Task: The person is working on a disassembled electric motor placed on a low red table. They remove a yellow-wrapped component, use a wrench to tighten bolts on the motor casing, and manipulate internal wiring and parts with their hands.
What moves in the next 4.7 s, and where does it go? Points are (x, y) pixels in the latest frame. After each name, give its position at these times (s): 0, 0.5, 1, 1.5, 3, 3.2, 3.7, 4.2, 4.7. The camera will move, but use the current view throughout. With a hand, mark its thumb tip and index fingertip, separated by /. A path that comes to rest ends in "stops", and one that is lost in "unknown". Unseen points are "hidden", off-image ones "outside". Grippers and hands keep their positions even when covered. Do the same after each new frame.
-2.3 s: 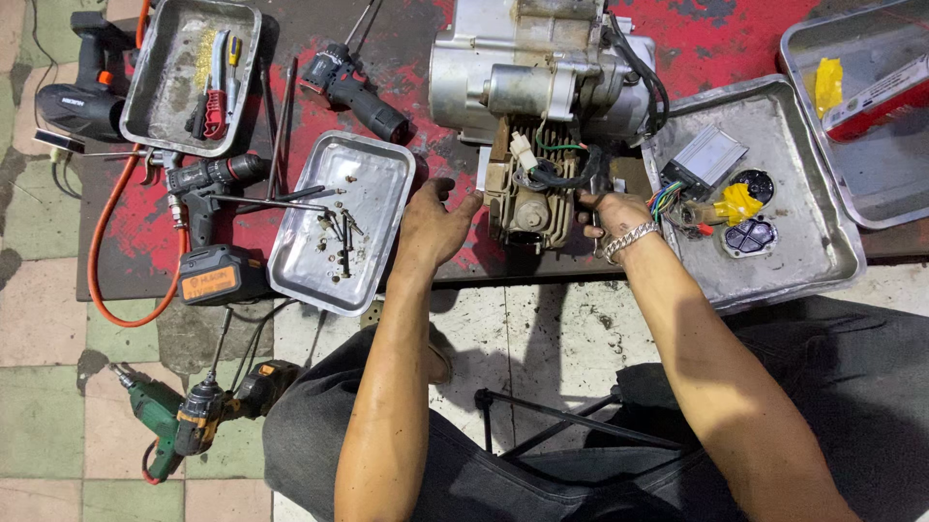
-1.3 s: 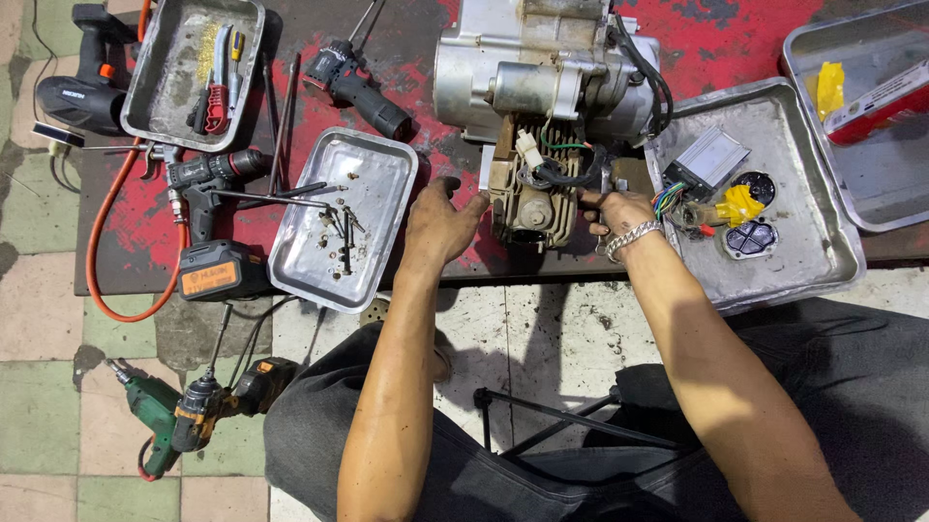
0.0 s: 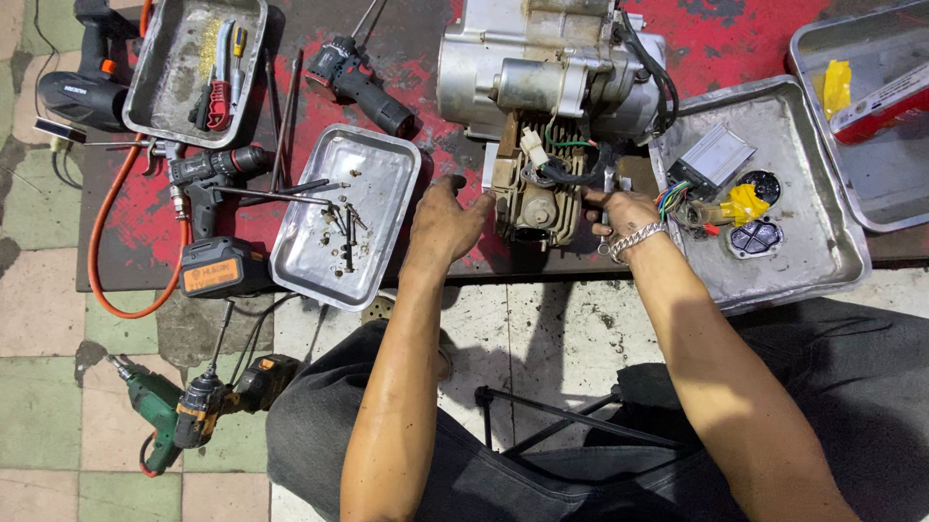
small combination wrench: (608, 188) (609, 190) (605, 190) (605, 190) (621, 195) (663, 204) (753, 224) (738, 229) (695, 237)
left hand: (489, 196)/(454, 179) (490, 197)/(455, 180) (492, 197)/(457, 180) (492, 198)/(458, 181) (498, 203)/(467, 185) (482, 189)/(454, 172) (555, 229)/(461, 207) (467, 220)/(398, 158) (469, 217)/(396, 167)
right hand: (588, 192)/(590, 190) (593, 191)/(594, 191) (595, 193)/(593, 191) (591, 193)/(591, 191) (580, 200)/(582, 201) (599, 224)/(602, 230) (687, 245)/(706, 226) (688, 239)/(698, 226) (651, 236)/(660, 214)

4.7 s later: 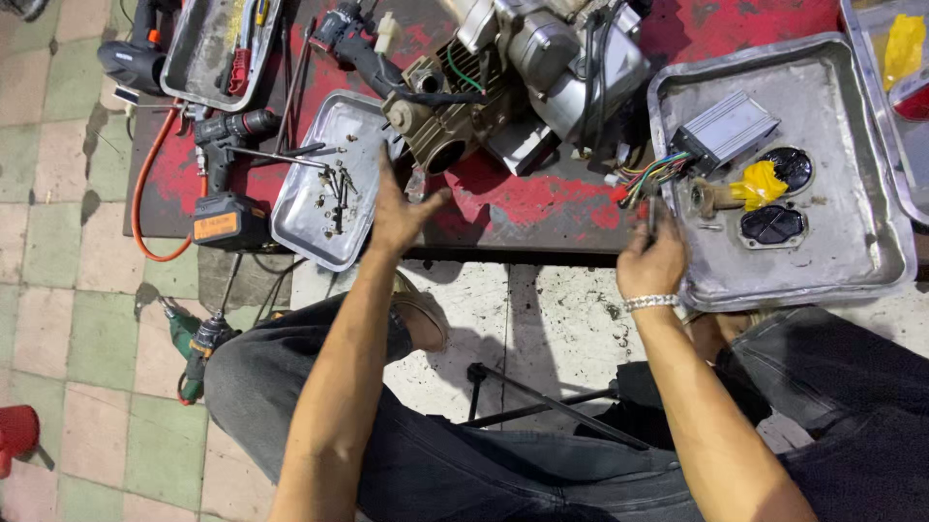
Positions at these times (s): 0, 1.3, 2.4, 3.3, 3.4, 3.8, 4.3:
motor engine with silver casing: (515, 70) (498, 60) (494, 71) (485, 78) (480, 79) (485, 74) (483, 65)
small combination wrench: (650, 220) (693, 230) stops
ribbed aluminium box: (523, 144) (523, 144) (523, 144) (523, 144) (523, 144) (533, 168) (547, 169)
left hand: (450, 193)/(382, 142) (372, 141)/(394, 139) (368, 135)/(374, 141) (355, 121)/(361, 122) (356, 119)/(361, 118) (364, 108)/(367, 117) (357, 124)/(372, 133)
right hand: (647, 224)/(660, 200) (596, 89)/(621, 99) (603, 121)/(622, 138) (713, 245)/(648, 260) (567, 256)/(573, 256) (480, 203)/(547, 173) (546, 198)/(565, 179)

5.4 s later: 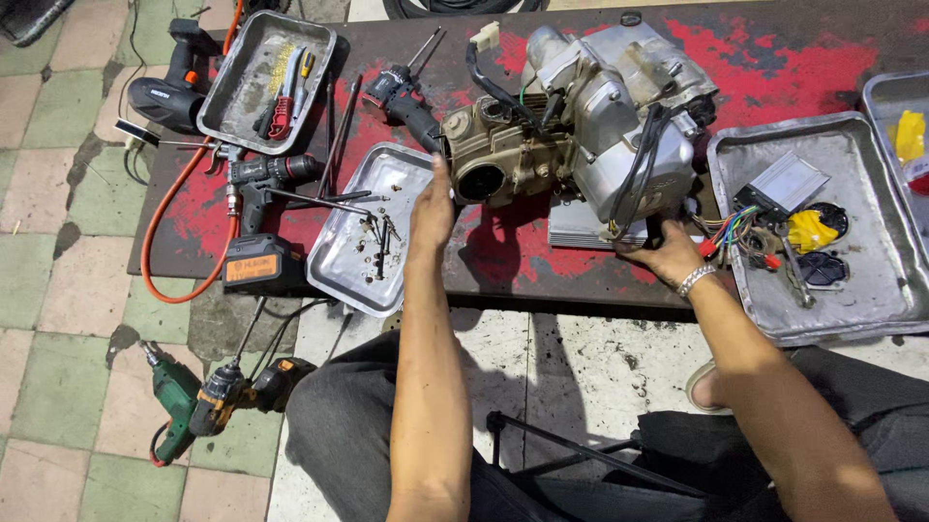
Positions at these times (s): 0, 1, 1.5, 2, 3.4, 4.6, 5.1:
silver T-handle socket wrench: (338, 138) (338, 138) (338, 138) (338, 138) (338, 138) (461, 277) (526, 305)
left hand: (434, 157)/(454, 182) (415, 279)/(468, 266) (472, 263)/(506, 261) (528, 280)/(526, 279) (281, 357)/(255, 353) (489, 331)/(487, 328) (528, 287)/(500, 286)
right hand: (623, 252)/(652, 221) (583, 308)/(580, 300) (561, 324)/(553, 314) (552, 357)/(556, 348) (489, 380)/(493, 369) (478, 359)/(498, 309) (575, 385)/(552, 386)

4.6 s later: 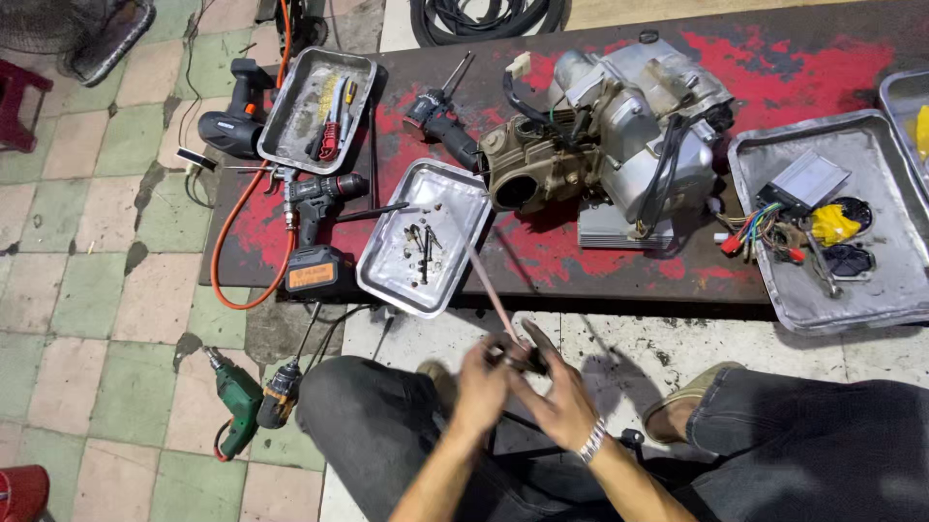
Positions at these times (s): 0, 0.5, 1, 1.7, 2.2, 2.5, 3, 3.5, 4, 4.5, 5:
silver T-handle socket wrench: (493, 297) (560, 324) (557, 310) (541, 305) (559, 301) (567, 295) (565, 290) (569, 290) (585, 313) (605, 348) (463, 276)
left hand: (521, 349)/(519, 346) (559, 307)/(532, 305) (552, 275)/(552, 294) (538, 269)/(547, 281) (551, 265)/(554, 284) (558, 262)/(560, 280) (556, 257)/(564, 269) (558, 254)/(562, 276) (594, 320)/(590, 315) (606, 365)/(600, 346) (483, 323)/(468, 307)
right hand: (512, 378)/(529, 328) (607, 403)/(584, 403) (587, 388)/(560, 387) (548, 382)/(538, 393) (595, 361)/(562, 369) (609, 369)/(567, 372) (599, 361)/(562, 375) (609, 357)/(568, 371) (611, 372)/(591, 381) (607, 366)/(597, 370) (543, 331)/(515, 331)

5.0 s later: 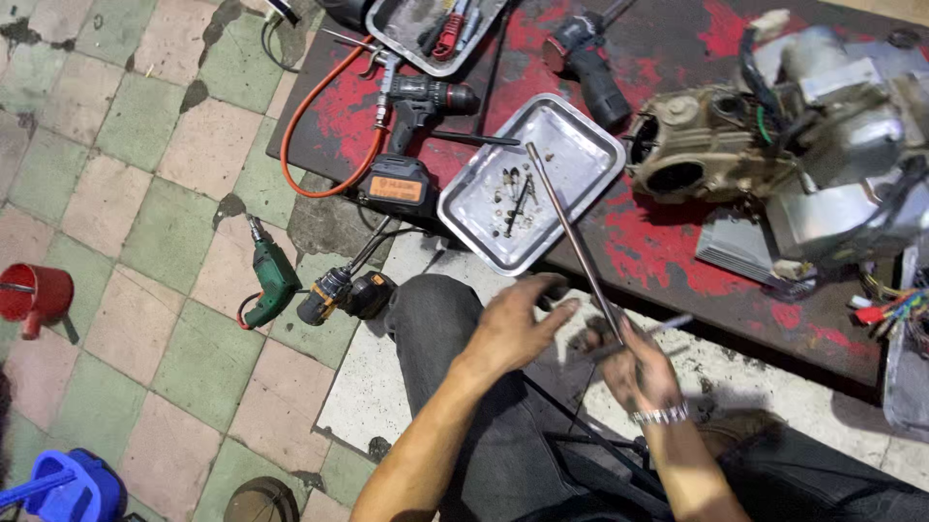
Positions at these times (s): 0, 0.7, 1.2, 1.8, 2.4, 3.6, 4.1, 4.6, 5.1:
silver T-handle socket wrench: (575, 244) (571, 157) (569, 157) (569, 157) (569, 157) (569, 157) (569, 157) (569, 157) (583, 185)
black T-handle socket wrench: (491, 75) (494, 74) (535, 177) (654, 303) (652, 301) (619, 288) (469, 139) (474, 115) (466, 113)
left hand: (580, 302)/(562, 277) (483, 129)/(477, 126) (554, 291)/(550, 279) (651, 253)/(645, 272) (687, 288)/(653, 254) (624, 314)/(614, 312) (453, 162)/(445, 166) (446, 146)/(441, 133) (555, 174)/(537, 165)
right hand: (630, 324)/(600, 315) (588, 221)/(575, 227) (560, 336)/(591, 279) (666, 384)/(633, 387) (633, 381)/(630, 374) (616, 373)/(608, 362) (541, 361)/(542, 345) (559, 251)/(581, 235) (584, 290)/(602, 272)

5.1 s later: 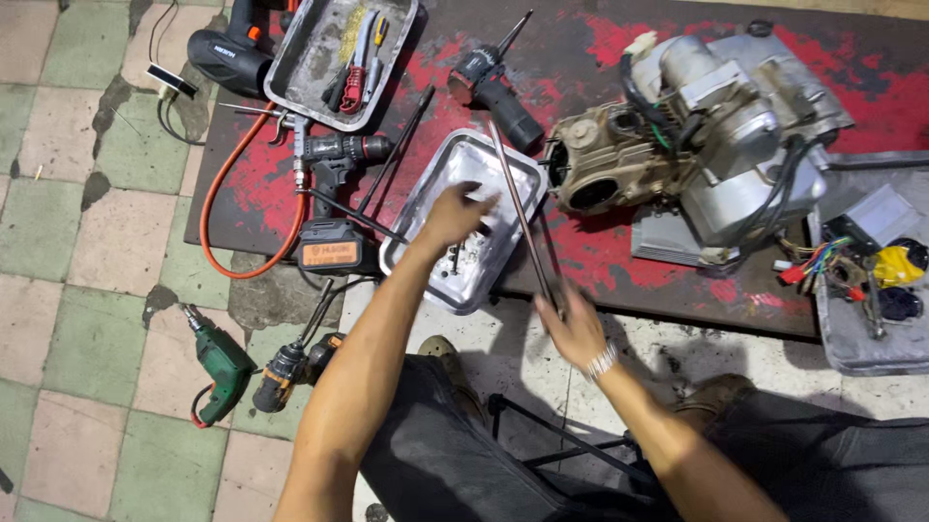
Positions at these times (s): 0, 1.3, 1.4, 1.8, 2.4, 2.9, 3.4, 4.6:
motor engine with silver casing: (697, 138) (697, 138) (697, 138) (697, 138) (697, 138) (697, 138) (719, 161) (738, 162)
silver T-handle socket wrench: (520, 210) (643, 319) (644, 319) (650, 314) (641, 307) (635, 290) (649, 300) (700, 321)
left hand: (494, 199)/(476, 192) (609, 254)/(609, 271) (608, 253)/(607, 270) (607, 247)/(609, 263) (601, 245)/(605, 260) (588, 232)/(581, 227) (582, 133)/(562, 105) (589, 151)/(559, 122)
right hand: (542, 305)/(556, 283) (638, 387)/(634, 370) (636, 383)/(633, 368) (644, 378)/(645, 361) (632, 385)/(635, 367) (633, 362)/(615, 346) (641, 367)/(611, 353) (698, 378)/(662, 364)

